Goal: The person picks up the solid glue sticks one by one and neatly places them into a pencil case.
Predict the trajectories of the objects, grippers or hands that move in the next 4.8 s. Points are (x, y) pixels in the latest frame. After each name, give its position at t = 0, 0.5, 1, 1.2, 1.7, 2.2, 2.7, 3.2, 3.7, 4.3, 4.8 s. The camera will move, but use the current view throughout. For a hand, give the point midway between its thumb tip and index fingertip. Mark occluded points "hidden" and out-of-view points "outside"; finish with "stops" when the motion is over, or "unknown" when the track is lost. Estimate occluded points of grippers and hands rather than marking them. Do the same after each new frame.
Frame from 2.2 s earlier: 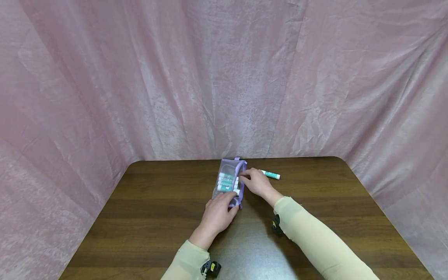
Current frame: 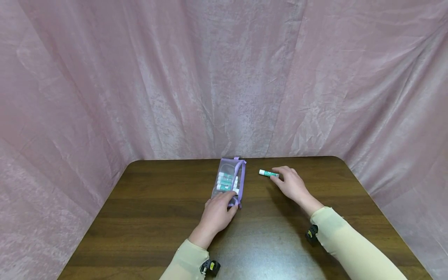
right hand: (269, 173) (274, 172) (277, 171) (277, 171) (278, 171) (277, 173) (277, 176) stops

